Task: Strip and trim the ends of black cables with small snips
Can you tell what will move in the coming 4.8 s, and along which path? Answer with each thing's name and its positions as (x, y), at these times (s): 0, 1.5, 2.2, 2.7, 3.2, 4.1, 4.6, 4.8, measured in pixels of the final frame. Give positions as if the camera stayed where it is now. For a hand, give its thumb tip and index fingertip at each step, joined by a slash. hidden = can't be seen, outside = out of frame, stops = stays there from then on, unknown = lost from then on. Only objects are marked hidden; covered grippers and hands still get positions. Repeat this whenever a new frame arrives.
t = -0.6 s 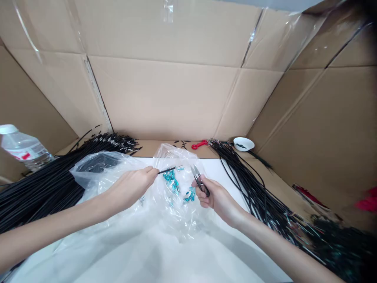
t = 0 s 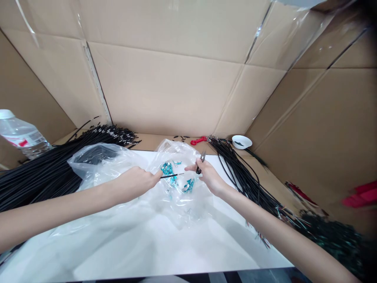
black cable: (164, 177) (165, 172) (97, 236) (94, 235) (88, 236) (110, 236) (106, 241) (105, 240)
small black snips: (201, 164) (194, 161) (188, 176) (187, 175) (184, 175) (182, 177) stops
left hand: (144, 178)/(152, 183) (155, 175)/(154, 179) (157, 183)/(161, 183) (157, 183)/(159, 190) (159, 185)/(161, 192) (172, 189)/(169, 185) (168, 185)/(170, 193) (169, 184)/(170, 193)
right hand: (195, 155)/(188, 168) (191, 151)/(191, 164) (185, 169)/(190, 186) (184, 170)/(190, 186) (180, 169)/(186, 184) (179, 171)/(187, 187) (180, 173)/(189, 189) (181, 173)/(190, 189)

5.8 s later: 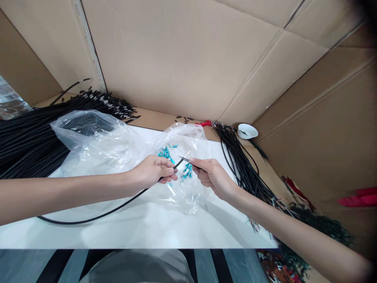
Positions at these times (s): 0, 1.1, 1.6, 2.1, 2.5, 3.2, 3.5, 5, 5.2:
black cable: (106, 214) (107, 214) (107, 222) (105, 225) (103, 224) (105, 220) (108, 214) (126, 200) (123, 196)
small black snips: (190, 162) (194, 167) (192, 168) (195, 169) (194, 169) (199, 170) (202, 153) (205, 144) (205, 147)
left hand: (179, 170)/(176, 174) (183, 180)/(180, 181) (184, 189)/(176, 187) (184, 187)/(179, 185) (182, 184)/(179, 181) (182, 184)/(173, 180) (183, 183)/(174, 176) (188, 157)/(187, 162) (188, 158)/(185, 163)
right hand: (189, 159)/(199, 173) (193, 164)/(204, 178) (190, 165)/(201, 180) (193, 166)/(205, 179) (191, 165)/(201, 180) (195, 163)/(204, 180) (191, 155)/(200, 163) (190, 150)/(192, 155) (189, 152)/(192, 156)

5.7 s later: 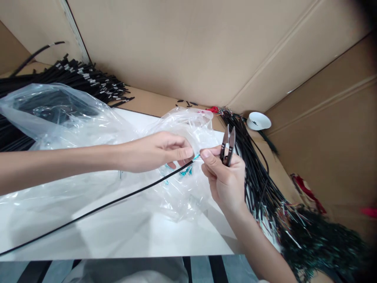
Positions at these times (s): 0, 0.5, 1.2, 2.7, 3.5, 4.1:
black cable: (94, 211) (94, 211) (72, 212) (70, 217) (83, 211) (86, 211)
small black snips: (227, 146) (235, 156) (215, 183) (215, 182) (208, 171) (213, 178)
left hand: (195, 159)/(191, 168) (187, 172)/(183, 187) (185, 170)/(181, 185) (185, 170)/(182, 185) (183, 166)/(183, 182) (182, 167)/(183, 181)
right hand: (202, 151)/(205, 159) (237, 157)/(222, 170) (209, 188)/(219, 205) (209, 183)/(219, 203) (209, 174)/(212, 195) (206, 177)/(210, 194)

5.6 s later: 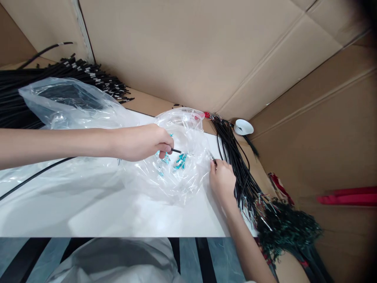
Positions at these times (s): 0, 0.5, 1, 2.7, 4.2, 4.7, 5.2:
black cable: (66, 160) (41, 174) (26, 176) (170, 141) (103, 128) (109, 125) (101, 127)
left hand: (168, 147)/(164, 160) (158, 149)/(176, 159) (159, 145)/(169, 154) (152, 135)/(163, 141) unknown
right hand: (213, 161)/(213, 164) (216, 159)/(215, 152) (188, 159)/(188, 161) (182, 143)/(175, 143) (191, 142)/(190, 148) (194, 150)/(194, 153) (186, 147)/(182, 153)

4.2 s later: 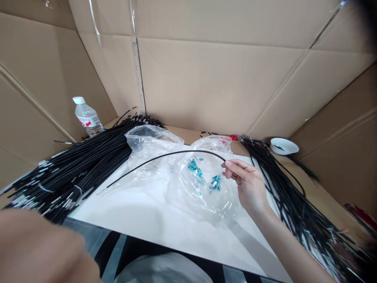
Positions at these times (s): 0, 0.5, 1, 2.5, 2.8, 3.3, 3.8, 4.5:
black cable: (164, 155) (168, 153) (165, 154) (162, 148) (170, 150) (173, 155) (163, 164) (119, 182)
right hand: (224, 162)/(225, 167) (228, 168)/(229, 171) (221, 166)/(218, 171) (219, 151)/(215, 152) (238, 156)/(233, 159) (243, 156)/(237, 160) (235, 153)/(232, 159) (224, 157)/(222, 157)

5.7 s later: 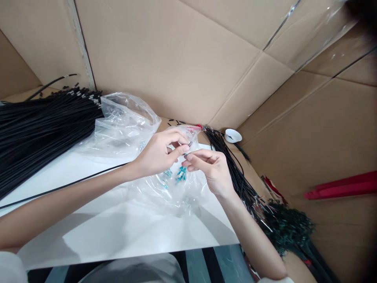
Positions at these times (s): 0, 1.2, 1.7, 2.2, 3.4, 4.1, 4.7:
black cable: (94, 175) (189, 150) (107, 195) (110, 196) (121, 189) stops
small black snips: hidden hidden hidden hidden (212, 173) (220, 169) (203, 164)
left hand: (188, 148)/(188, 151) (190, 152)/(186, 155) (186, 150)/(186, 159) (192, 151)/(183, 162) (183, 150)/(182, 157) (184, 150)/(181, 158) (182, 147)/(178, 157)
right hand: (186, 156)/(184, 159) (194, 149)/(195, 155) (193, 149)/(192, 152) (193, 149)/(195, 157) (209, 173)/(208, 172) (218, 169)/(217, 168) (203, 164)/(196, 167)

